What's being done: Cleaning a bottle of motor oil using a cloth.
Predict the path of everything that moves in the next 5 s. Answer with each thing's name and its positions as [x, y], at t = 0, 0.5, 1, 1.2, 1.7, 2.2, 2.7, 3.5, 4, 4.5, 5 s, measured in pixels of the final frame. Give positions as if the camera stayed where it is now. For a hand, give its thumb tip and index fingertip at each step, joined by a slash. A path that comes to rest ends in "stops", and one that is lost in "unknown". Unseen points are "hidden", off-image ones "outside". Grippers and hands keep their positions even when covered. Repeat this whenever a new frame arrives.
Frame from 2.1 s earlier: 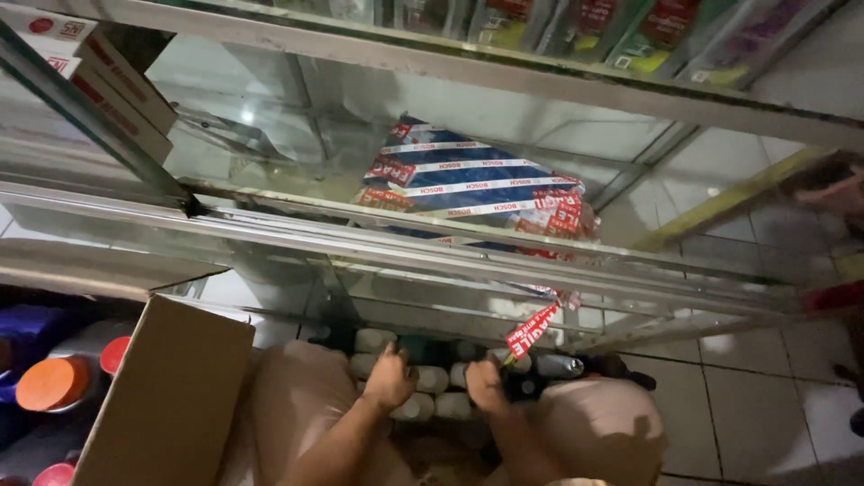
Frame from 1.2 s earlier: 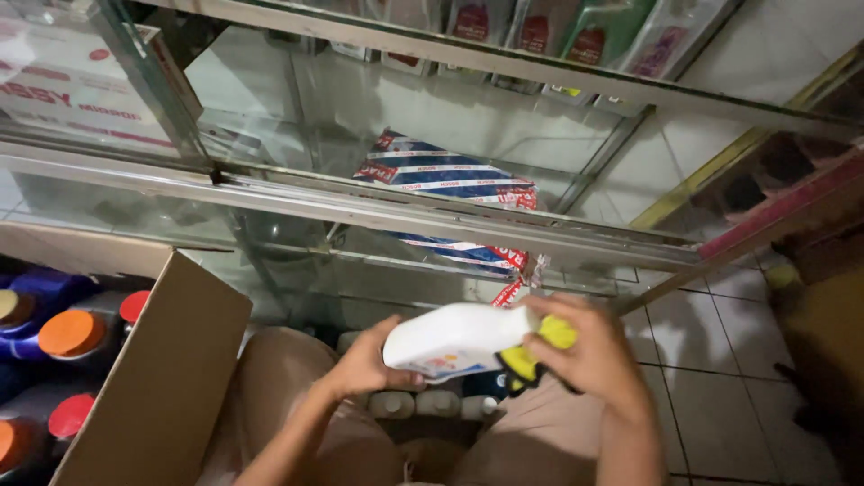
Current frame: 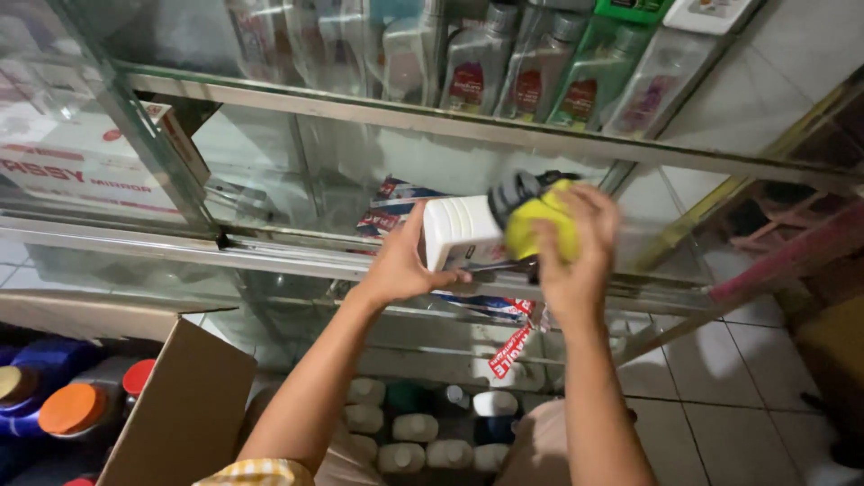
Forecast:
white Shell Helix motor oil bottle: [481, 232] [545, 226] [459, 224] [439, 211] [423, 208] [422, 212] [520, 214] [524, 215] [453, 221] [429, 220] [465, 219]
yellow and grey cloth: [537, 219] [462, 228] [499, 191] [491, 200] [477, 201] [476, 210] [440, 203] [427, 201] [503, 212] [473, 199] [550, 194]
left hand: [462, 276]/[444, 207] [456, 275]/[442, 213] [464, 262]/[435, 216] [461, 246]/[402, 158] [450, 242]/[412, 168] [444, 246]/[409, 173] [440, 254]/[400, 171] [440, 260]/[407, 178] [451, 250]/[412, 177] [443, 251]/[410, 179] [447, 247]/[405, 180]
right hand: [547, 225]/[569, 189] [437, 238]/[456, 209] [483, 187]/[500, 176] [473, 200]/[488, 184] [462, 215]/[468, 193] [462, 222]/[467, 197] [411, 219]/[415, 181] [405, 196]/[422, 169] [491, 201]/[515, 181] [457, 190]/[474, 169] [552, 184]/[562, 197]

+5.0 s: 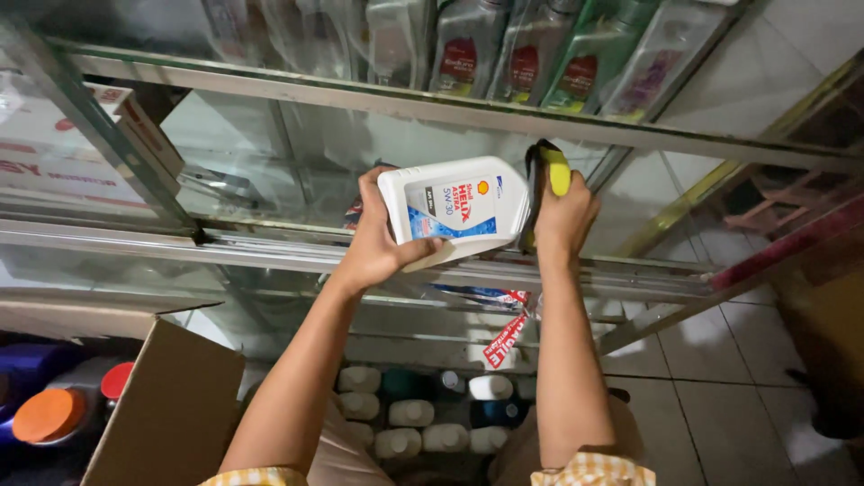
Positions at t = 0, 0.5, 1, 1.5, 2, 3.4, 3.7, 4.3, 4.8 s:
white Shell Helix motor oil bottle: [459, 212] [441, 211] [454, 209] [452, 179] [448, 187] [420, 232] [448, 221] [416, 234] [489, 205]
yellow and grey cloth: [547, 182] [497, 193] [520, 179] [426, 221] [435, 229] [460, 190] [514, 192] [462, 209] [442, 215]
left hand: [441, 242]/[395, 172] [440, 244]/[396, 173] [440, 246]/[397, 174] [393, 188]/[381, 173] [401, 190]/[383, 185] [410, 214]/[400, 192] [413, 204]/[400, 192] [407, 215]/[399, 197] [402, 214]/[398, 195]
right hand: [549, 171]/[559, 185] [477, 195]/[502, 182] [503, 156]/[521, 174] [406, 233]/[423, 216] [419, 246]/[432, 224] [445, 189]/[465, 178] [502, 163]/[519, 182] [447, 220]/[465, 195] [414, 230]/[432, 203]

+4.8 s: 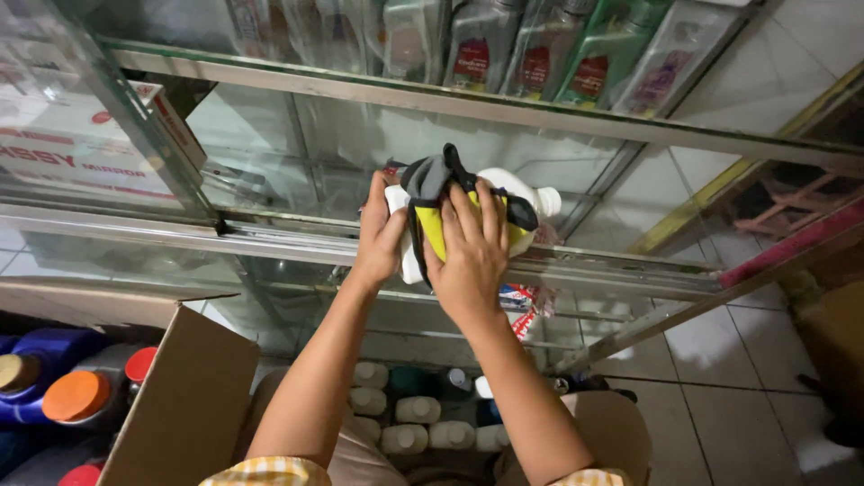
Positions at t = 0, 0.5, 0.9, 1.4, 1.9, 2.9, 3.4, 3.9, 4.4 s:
white Shell Helix motor oil bottle: [499, 200] [463, 220] [471, 225] [479, 212] [420, 215] [486, 217] [488, 216] [485, 222] [525, 223]
yellow and grey cloth: [452, 209] [540, 202] [558, 209] [580, 208] [461, 196] [573, 213] [580, 205] [538, 207] [428, 230]
left hand: [413, 207]/[409, 189] [417, 210]/[412, 190] [422, 207]/[403, 175] [464, 252]/[431, 195] [464, 257]/[436, 204] [461, 255]/[432, 187] [465, 257]/[410, 158] [462, 276]/[431, 169] [440, 284]/[430, 209]
right hand: [424, 224]/[442, 198] [532, 181]/[539, 190] [562, 200]/[564, 200] [576, 190]/[580, 191] [441, 198]/[469, 187] [566, 189]/[580, 193] [569, 191]/[585, 193] [530, 198]/[539, 191] [414, 240]/[422, 193]

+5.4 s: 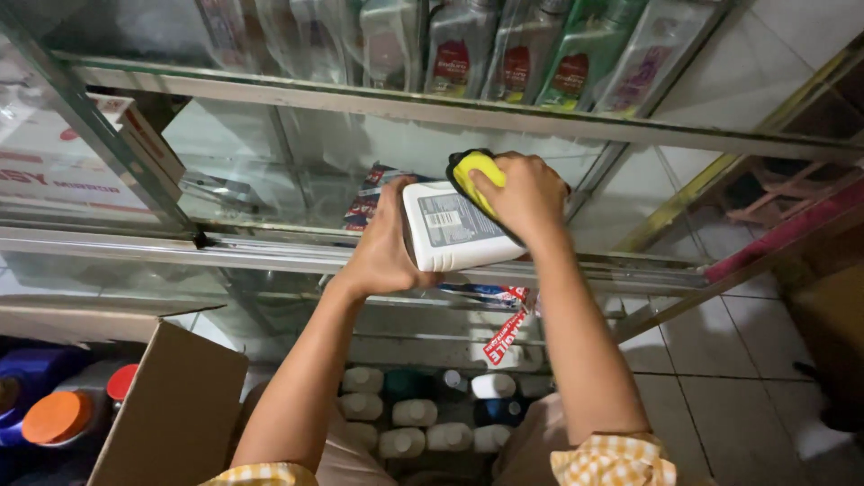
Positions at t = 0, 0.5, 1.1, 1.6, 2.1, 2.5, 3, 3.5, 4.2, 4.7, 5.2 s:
white Shell Helix motor oil bottle: [462, 227] [521, 222] [523, 221] [451, 247] [457, 234] [460, 243] [480, 226] [465, 231] [478, 215] [456, 211] [497, 220]
yellow and grey cloth: [483, 185] [427, 233] [438, 233] [453, 205] [467, 186] [430, 197] [523, 177] [441, 180] [567, 188] [545, 201] [398, 197]
left hand: [440, 281]/[414, 178] [440, 286]/[423, 190] [442, 281]/[424, 188] [444, 284]/[423, 192] [443, 288]/[421, 188] [442, 280]/[415, 186] [450, 277]/[421, 185] [446, 279]/[418, 183] [438, 269]/[416, 163] [448, 244]/[411, 192] [429, 247]/[407, 213]
right hand: [468, 178]/[489, 183] [416, 256]/[416, 225] [431, 257]/[432, 238] [439, 226]/[449, 208] [450, 198]/[473, 187] [413, 206]/[435, 182] [507, 174]/[529, 182] [430, 178]/[452, 183] [544, 180]/[570, 177] [533, 185]/[550, 192] [379, 219]/[378, 183]

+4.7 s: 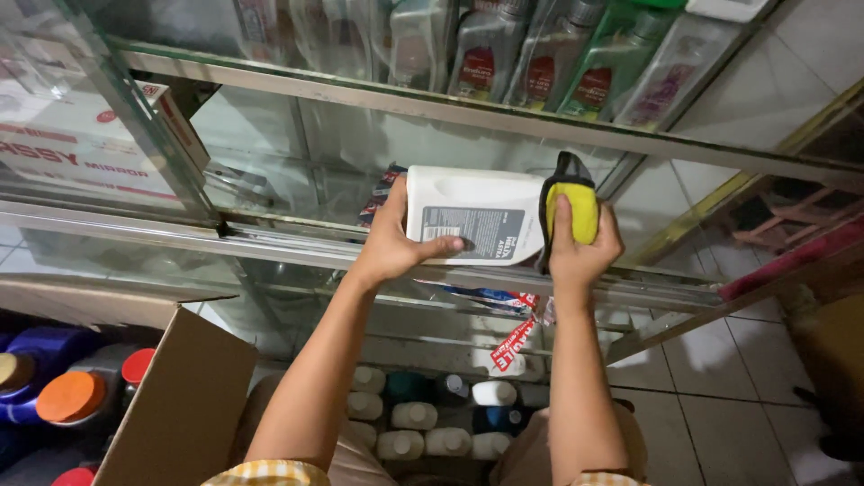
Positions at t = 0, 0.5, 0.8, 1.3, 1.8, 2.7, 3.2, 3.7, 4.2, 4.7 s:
white Shell Helix motor oil bottle: [479, 216] [518, 227] [431, 226] [429, 223] [463, 218] [478, 217] [477, 214] [473, 224] [478, 235] [480, 233]
yellow and grey cloth: [568, 211] [425, 199] [462, 202] [466, 199] [517, 192] [565, 214] [562, 225] [557, 232] [557, 230] [565, 225]
left hand: [471, 248]/[435, 195] [449, 250]/[429, 216] [454, 258]/[434, 209] [463, 257]/[430, 198] [465, 257]/[429, 197] [459, 257]/[427, 200] [430, 240]/[413, 160] [441, 277]/[414, 183] [452, 300]/[412, 183] [443, 298]/[422, 188]
right hand: [557, 194]/[573, 202] [403, 220]/[406, 184] [464, 219]/[462, 187] [453, 209]/[472, 195] [500, 171]/[528, 181] [571, 189]/[574, 196] [561, 212]/[577, 199] [548, 226]/[564, 205] [555, 221]/[570, 205] [560, 214]/[586, 196]

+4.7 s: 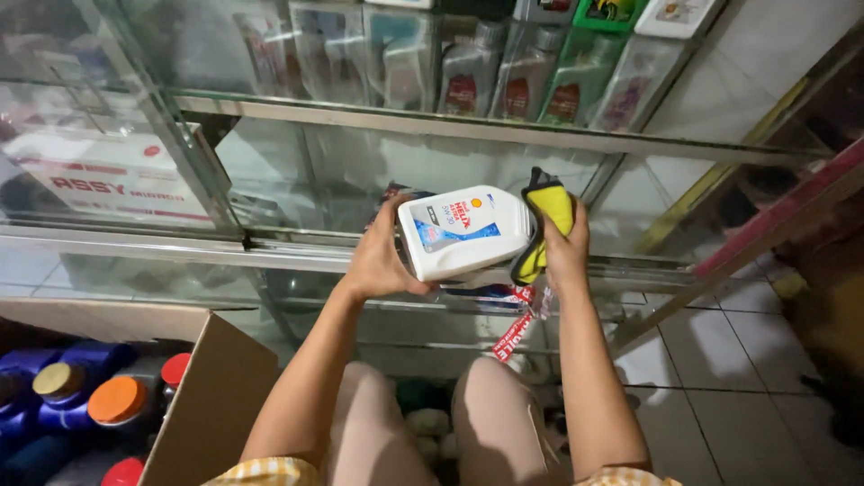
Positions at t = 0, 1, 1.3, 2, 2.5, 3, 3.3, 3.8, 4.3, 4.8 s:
white Shell Helix motor oil bottle: [467, 232] [435, 229] [412, 238] [479, 223] [419, 225] [411, 227] [395, 234] [426, 217] [405, 249] [422, 234]
yellow and grey cloth: [545, 223] [473, 208] [434, 202] [407, 217] [446, 185] [445, 217] [410, 199] [485, 191] [401, 209] [451, 217]
left hand: [434, 290]/[411, 193] [419, 283]/[401, 191] [422, 278]/[392, 191] [419, 299]/[391, 209] [420, 278]/[375, 193] [414, 279]/[372, 193] [416, 268]/[371, 191] [411, 280]/[367, 194] [410, 282]/[371, 203] [418, 286]/[386, 212]
right hand: [539, 213]/[563, 195] [458, 204]/[477, 189] [414, 203]/[430, 179] [387, 220]/[402, 185] [438, 190]/[453, 176] [439, 221]/[452, 201] [395, 210]/[414, 184] [472, 181]/[489, 185] [394, 219]/[392, 199] [440, 221]/[450, 205]

